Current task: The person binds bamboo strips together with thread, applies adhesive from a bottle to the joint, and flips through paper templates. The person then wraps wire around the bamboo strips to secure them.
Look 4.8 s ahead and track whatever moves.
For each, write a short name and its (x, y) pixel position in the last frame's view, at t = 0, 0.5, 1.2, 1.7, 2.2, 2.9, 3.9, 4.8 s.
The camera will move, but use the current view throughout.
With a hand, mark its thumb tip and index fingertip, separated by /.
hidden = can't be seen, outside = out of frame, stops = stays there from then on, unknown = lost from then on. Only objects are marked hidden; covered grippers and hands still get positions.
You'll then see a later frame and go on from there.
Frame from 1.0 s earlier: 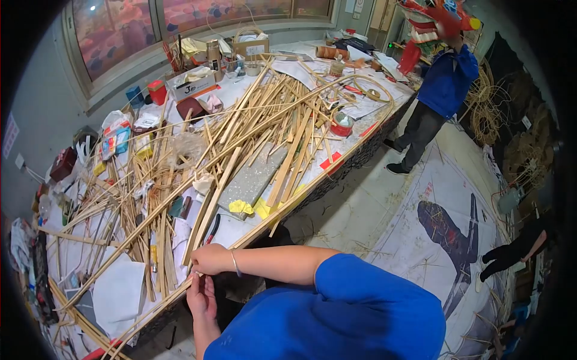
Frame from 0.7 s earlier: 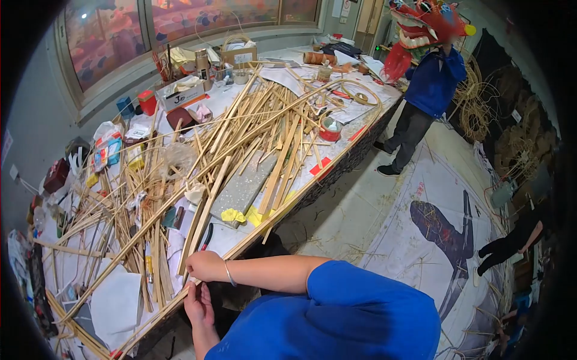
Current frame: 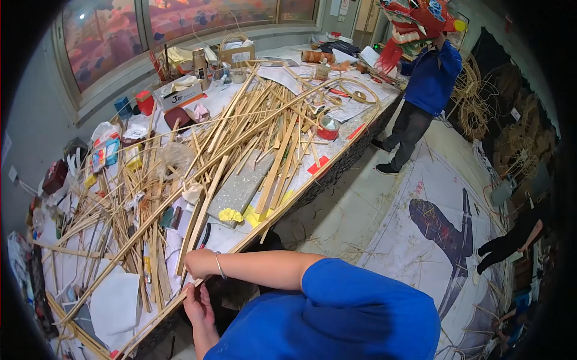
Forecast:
long bundle of bamboo strips: (211, 268) (205, 275) (201, 273) (204, 274) (211, 268) (213, 265) (212, 269) (201, 276)
right hand: (198, 278)/(196, 273) (184, 281)/(183, 277) (201, 289)/(201, 294) (208, 289)/(210, 293) (201, 277)/(201, 279) (201, 277)/(199, 266) (191, 281)/(187, 275) (196, 284)/(196, 291)

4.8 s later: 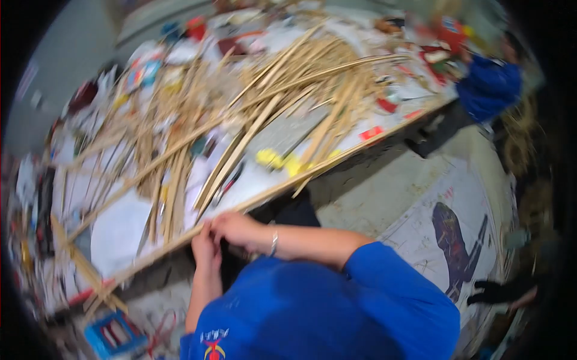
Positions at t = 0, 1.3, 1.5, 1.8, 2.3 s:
right hand: (214, 225)/(212, 233) (219, 227)/(218, 230) (217, 221)/(215, 223) (221, 223)/(220, 223) (214, 206)/(215, 197)

